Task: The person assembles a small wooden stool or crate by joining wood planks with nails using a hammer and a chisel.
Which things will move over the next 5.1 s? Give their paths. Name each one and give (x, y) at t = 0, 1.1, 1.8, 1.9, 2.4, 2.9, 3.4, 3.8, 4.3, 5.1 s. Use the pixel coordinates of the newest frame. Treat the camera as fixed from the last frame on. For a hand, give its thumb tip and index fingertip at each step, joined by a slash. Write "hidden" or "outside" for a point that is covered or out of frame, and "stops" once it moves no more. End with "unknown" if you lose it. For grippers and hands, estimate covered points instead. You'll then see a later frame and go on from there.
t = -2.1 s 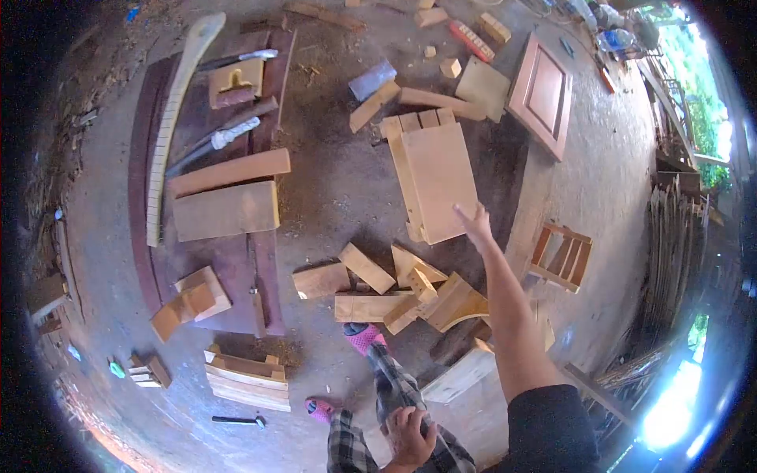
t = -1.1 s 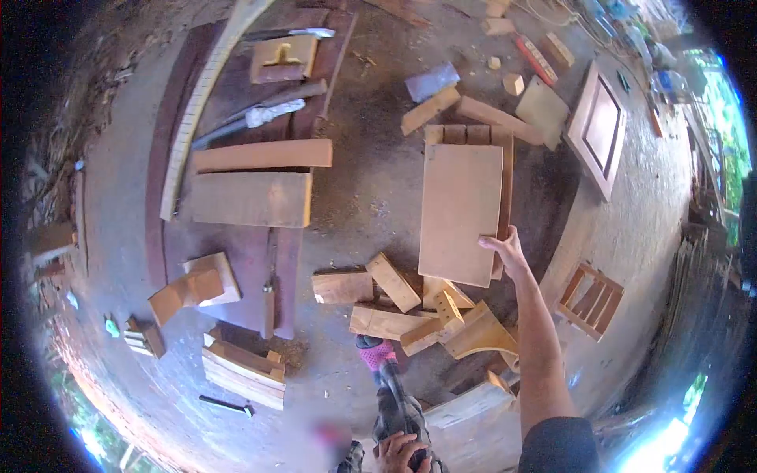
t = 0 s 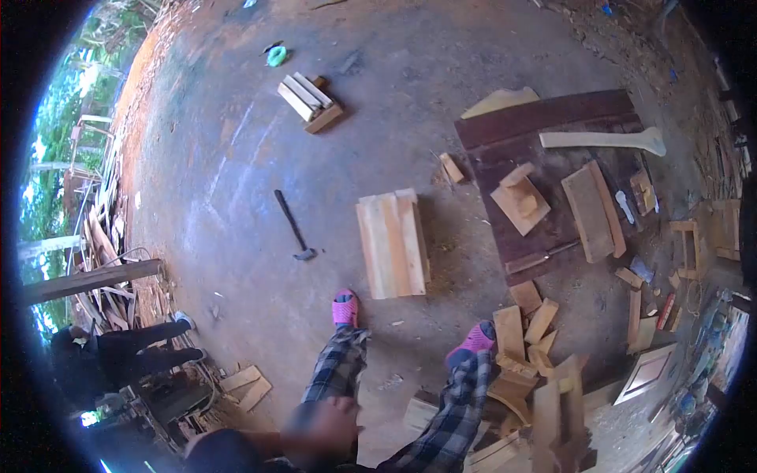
wooden stool with solid flat top: (561, 420) (335, 350) stops
claw hammer: (295, 228) (295, 228) (292, 228) (292, 229) (302, 232) (353, 356) (420, 335) (405, 333) (373, 303) (373, 303)
left hand: (362, 428)/(359, 407) (277, 234)/(283, 227) (301, 235)/(291, 235) (303, 239)/(297, 242) (312, 236)/(310, 236) (374, 334)/(380, 329) (371, 306)/(367, 295) (382, 287)/(376, 277) (372, 278)/(373, 282) (369, 254)/(373, 252)
right hand: (556, 446)/(591, 429) (375, 365)/(383, 360) (392, 329)/(395, 321) (391, 326)/(393, 319) (384, 316)/(387, 310) (390, 339)/(393, 326) (414, 391)/(422, 390) (423, 326)/(425, 329) (415, 287)/(421, 281) (398, 280)/(406, 272)

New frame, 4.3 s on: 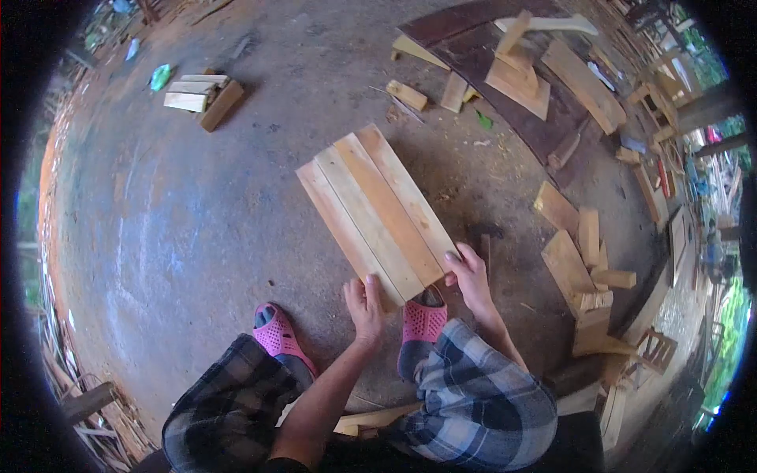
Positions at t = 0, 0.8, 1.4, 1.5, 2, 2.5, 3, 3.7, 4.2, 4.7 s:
striped four-slat wooden stool: (377, 216) (369, 211) (356, 217) (365, 224) (373, 236) (374, 235) (373, 193) (373, 198) (376, 221) (375, 241)
left hand: (368, 278)/(370, 287) (348, 235)/(349, 238) (246, 236)/(284, 220) (275, 243)/(298, 234) (297, 257)/(307, 255) (295, 228)/(302, 224) (270, 201)/(266, 183) (283, 219)/(282, 216) (276, 228)/(302, 228) (299, 254)/(308, 250)
right hand: (447, 255)/(447, 246) (423, 245)/(427, 231) (407, 281)/(396, 270) (412, 287)/(401, 276) (425, 252)/(452, 220) (441, 214)/(445, 195) (447, 217)/(471, 167) (441, 210)/(472, 171) (469, 218)/(475, 193) (453, 256)/(449, 236)

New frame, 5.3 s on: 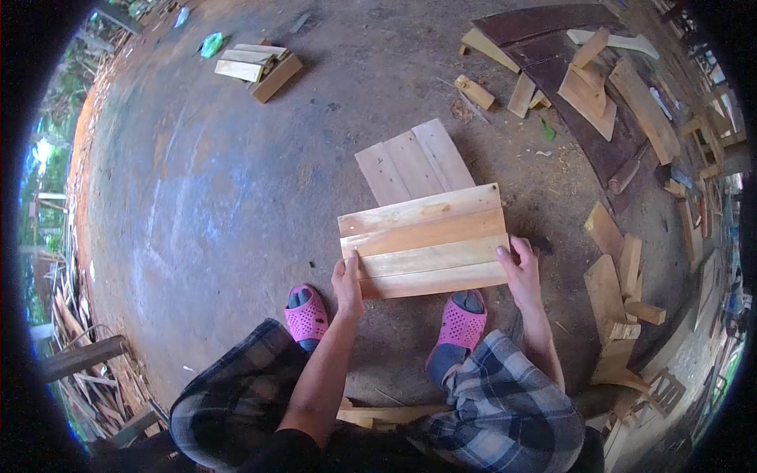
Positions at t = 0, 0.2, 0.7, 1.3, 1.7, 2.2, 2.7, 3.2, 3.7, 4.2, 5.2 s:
claw hammer: (538, 248) (538, 248) (538, 248) (538, 248) (541, 283) (561, 276) (548, 245) (551, 245) (524, 256) (508, 257) (427, 226)
striped four-slat wooden stool: (423, 242) (423, 236) (451, 230) (460, 228) (457, 228) (439, 239) (439, 240) (419, 235) (288, 209) stops
pale three-plank wooden stool: (414, 166) (414, 166) (414, 166) (414, 166) (414, 166) (414, 166) (414, 166) (414, 166) (414, 166) (428, 209) (460, 226)
left hand: (352, 252)/(359, 256) (355, 250)/(358, 259) (379, 234)/(387, 244) (406, 252)/(396, 247) (397, 230)/(388, 225) (373, 245)/(379, 244) (374, 244)/(384, 244) (332, 248)/(347, 245) (274, 267)/(289, 257) (407, 253)/(406, 260) (394, 238)/(373, 223)
right hand: (498, 249)/(503, 240) (502, 230)/(503, 223) (534, 217)/(530, 216) (537, 272)/(547, 266) (523, 289)/(540, 283) (544, 286)/(557, 282) (528, 249)/(534, 248) (530, 247)/(532, 238) (507, 261)/(514, 260) (495, 267)/(501, 266) (418, 247)/(428, 234)

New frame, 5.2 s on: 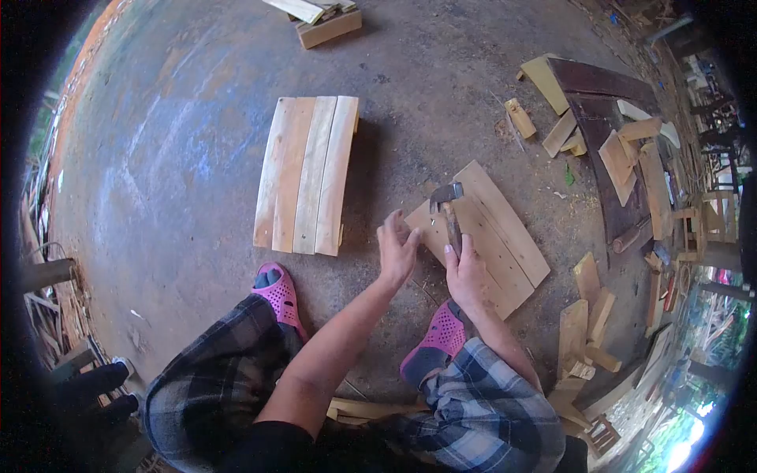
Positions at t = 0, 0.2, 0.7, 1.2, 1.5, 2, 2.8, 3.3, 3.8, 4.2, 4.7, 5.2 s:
claw hammer: (453, 231) (451, 235) (459, 246) (494, 275) (506, 275) stops
chisel with wooden handle: (633, 233) (633, 233) (633, 233) (633, 233) (633, 233) (598, 259) (494, 298) (499, 260) (489, 261) (494, 288) (431, 307) (430, 303)
left hand: (418, 233)/(399, 211) (423, 233)/(408, 213) (421, 231)/(405, 214) (426, 223)/(409, 211) (428, 223)/(408, 209) (497, 235)/(492, 216) (432, 249)/(435, 254) (424, 243)/(423, 247) (434, 249)/(431, 246) (431, 257)/(429, 256) (362, 254)/(330, 227) (346, 268)/(316, 236)
right hand: (447, 250)/(457, 240) (444, 255)/(457, 247) (459, 265)/(474, 247) (499, 289)/(507, 285) (626, 251)/(635, 257) (584, 290)/(603, 275) (522, 325)/(531, 305) (510, 285)/(524, 267) (498, 290)/(515, 272) (521, 300)/(531, 292) (452, 291)/(458, 290) (454, 286)/(460, 280)

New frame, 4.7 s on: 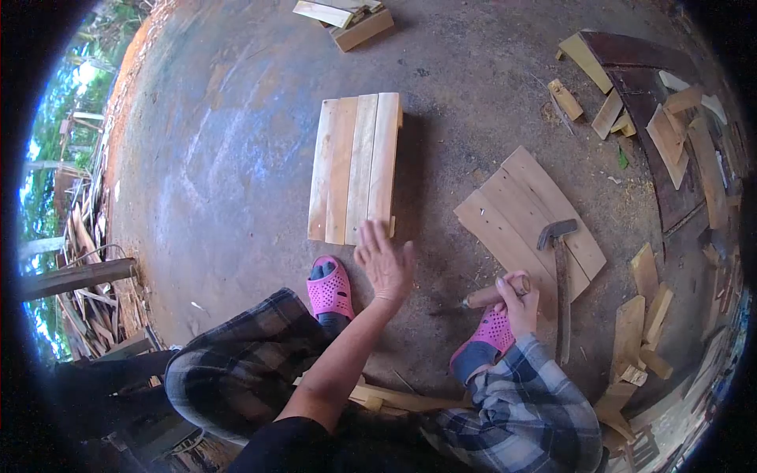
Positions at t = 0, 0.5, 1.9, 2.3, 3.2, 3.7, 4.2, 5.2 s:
striped four-slat wooden stool: (355, 169) (355, 169) (354, 167) (338, 157) (356, 158) (357, 159) (346, 159) (284, 186)
chisel with wooden handle: (479, 299) (479, 295) (442, 270) stops
left hand: (410, 244)/(377, 219) (396, 259)/(364, 228) (397, 184)/(370, 148) (352, 172)/(342, 135) (355, 159)/(343, 145) (354, 156)/(342, 152) (334, 151)/(322, 144) (398, 193)/(399, 170)
right hand: (499, 283)/(506, 282) (502, 277)/(510, 271) (486, 288)/(483, 286) (491, 290)/(486, 287) (494, 299)/(494, 293) (491, 297)/(491, 291) (498, 296)/(497, 292) (562, 286)/(577, 280)

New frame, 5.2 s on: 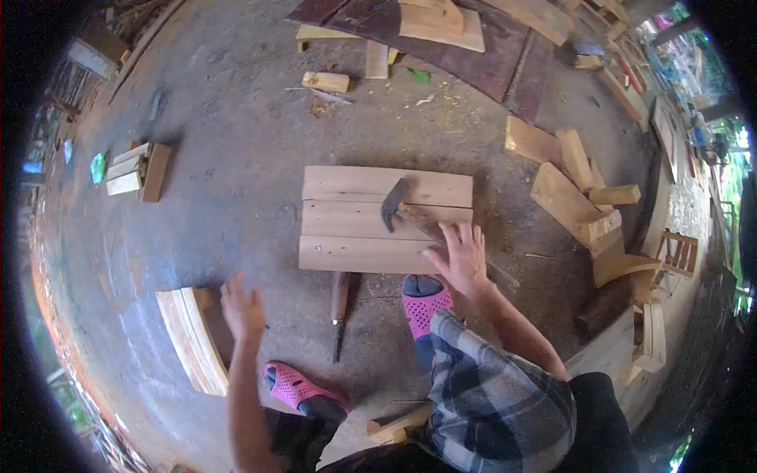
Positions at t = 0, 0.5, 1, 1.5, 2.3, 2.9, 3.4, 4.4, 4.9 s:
claw hammer: (428, 227) (504, 245) (500, 230) stops
pale three-plank wooden stool: (386, 220) (386, 220) (386, 221) (386, 220) (342, 250) (333, 306) (361, 286) (380, 264) (334, 263)
chisel with wooden handle: (339, 310) (350, 291) (369, 342) stops
left hand: (252, 290)/(238, 275) (357, 307)/(336, 291) (322, 275)/(303, 269) (321, 244)/(313, 243) (251, 264)/(270, 246) (215, 300)/(248, 271) (268, 303)/(284, 297) (305, 293)/(316, 292) (267, 311)/(283, 297)
right hand: (436, 245)/(445, 226) (498, 243)/(511, 237) (462, 222)/(465, 223) (462, 221)/(455, 213) (415, 281)/(428, 261) (400, 354)/(398, 352) (451, 304)/(448, 297) (456, 237)/(456, 233) (405, 226)/(398, 205)

